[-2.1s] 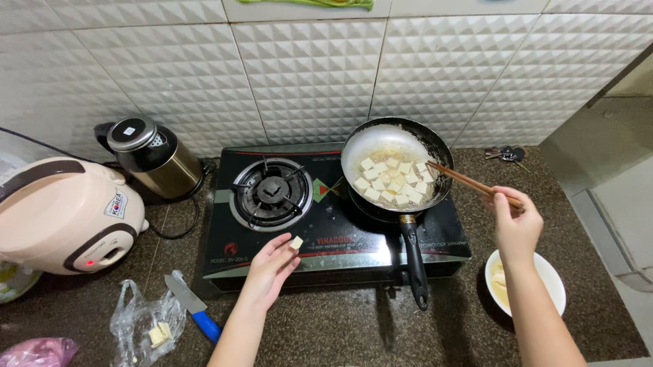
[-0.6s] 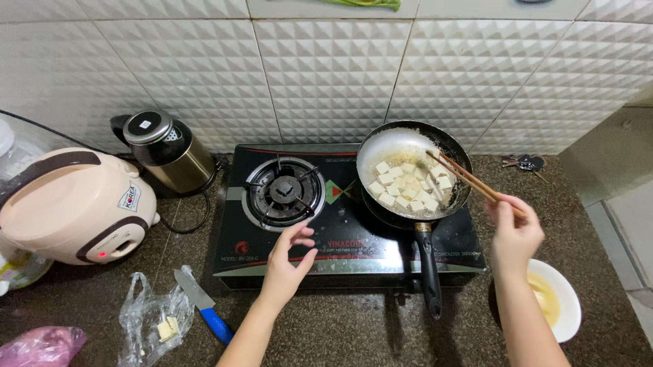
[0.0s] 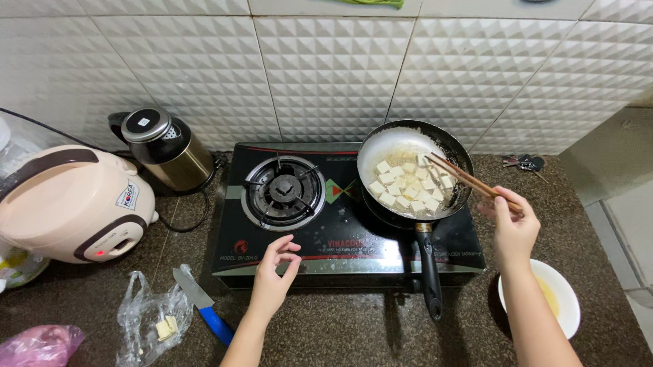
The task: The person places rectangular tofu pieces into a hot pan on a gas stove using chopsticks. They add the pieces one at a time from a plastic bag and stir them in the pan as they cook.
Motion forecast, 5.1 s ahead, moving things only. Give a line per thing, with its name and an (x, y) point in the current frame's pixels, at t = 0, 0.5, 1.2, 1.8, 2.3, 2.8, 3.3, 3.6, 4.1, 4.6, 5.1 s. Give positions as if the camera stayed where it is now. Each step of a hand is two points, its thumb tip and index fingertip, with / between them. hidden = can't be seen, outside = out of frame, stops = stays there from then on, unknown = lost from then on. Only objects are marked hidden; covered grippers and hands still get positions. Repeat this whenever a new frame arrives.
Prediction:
pair of wooden chopsticks: (473, 181) (475, 184) (362, 235) (340, 272) (338, 278) (320, 286) (315, 283) (332, 283) (403, 249) (451, 169) (457, 167)
white tofu piece: (170, 323) (170, 323) (170, 323) (173, 314) (174, 315) (182, 299) (206, 288) (238, 278) (340, 214) (400, 153) (413, 156)
white tofu piece: (163, 327) (163, 327) hidden hidden hidden (172, 306) (194, 296) (220, 289) (254, 251) (274, 270) (262, 266)
white tofu piece: (164, 334) (164, 334) hidden hidden hidden (158, 314) (170, 308) (197, 299) (231, 261) (265, 277) (255, 273)
left hand: (298, 261)/(290, 238) (284, 263)/(277, 242) (167, 316)/(155, 303) (197, 309)/(172, 306) (187, 313)/(174, 310) (196, 302)/(182, 286) (227, 297)/(214, 262) (243, 292)/(237, 256) (264, 261)/(247, 227) (260, 266)/(271, 261) (248, 265)/(259, 257)
right hand: (498, 198)/(495, 189) (502, 198)/(499, 193) (410, 252)/(401, 251) (381, 280)/(374, 278) (378, 284)/(370, 282) (359, 288)/(355, 277) (363, 284)/(357, 271) (381, 286)/(372, 279) (458, 275)/(449, 271) (480, 176)/(476, 171) (479, 175)/(474, 170)

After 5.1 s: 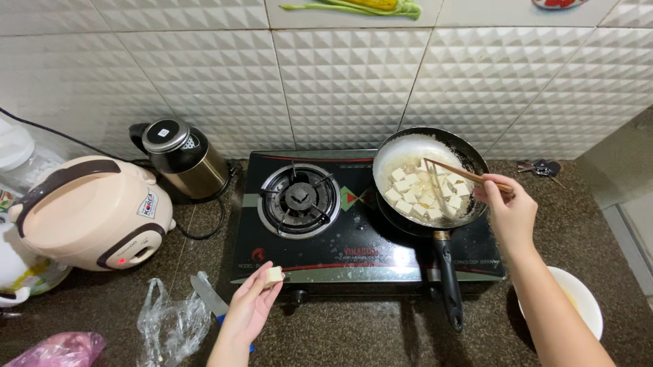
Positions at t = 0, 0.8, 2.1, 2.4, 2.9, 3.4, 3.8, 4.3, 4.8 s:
pair of wooden chopsticks: (468, 174) (416, 248) (455, 172) (452, 176) (424, 251) (390, 277) (464, 247) (429, 174) (461, 181)
white tofu piece: (274, 274) (320, 236) (405, 164) (408, 168) (406, 169) (406, 169) (406, 169) hidden hidden
white tofu piece: (268, 281) (318, 242) (258, 258) (252, 254) (286, 240) (304, 244) (382, 181) (401, 152) (409, 155)
left hand: (260, 274)/(271, 265) (324, 248)/(323, 213) (245, 247)/(257, 246) (240, 245)/(250, 239) (281, 240)/(286, 227) (304, 249)/(293, 207) (243, 205)/(243, 190) (271, 257)/(273, 242) (262, 267)/(265, 252)
right hand: (490, 183)/(486, 177) (477, 251)/(465, 243) (483, 171)/(478, 168) (478, 173)/(474, 171) (470, 261)/(458, 256) (436, 294)/(431, 287) (489, 271)/(487, 266) (438, 192)/(436, 184) (483, 192)/(483, 186)

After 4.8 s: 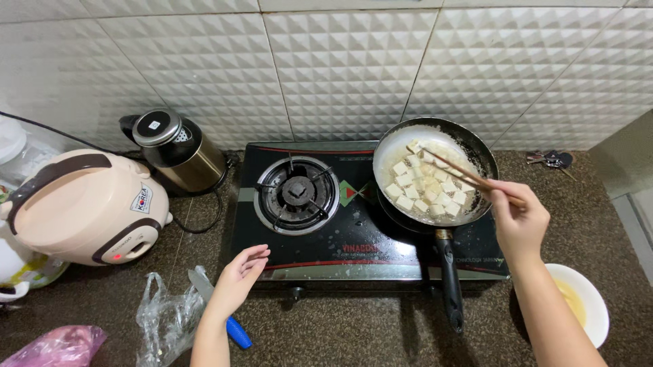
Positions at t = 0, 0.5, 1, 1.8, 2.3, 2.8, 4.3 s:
pair of wooden chopsticks: (471, 178) (454, 204) (482, 217) (489, 218) (525, 215) (462, 155) (499, 248)
right hand: (496, 190)/(495, 184) (487, 210)/(482, 205) (527, 221)/(522, 214) (533, 230)/(533, 226) (562, 220)/(560, 217) (479, 163)/(479, 155) (440, 281)/(436, 295)

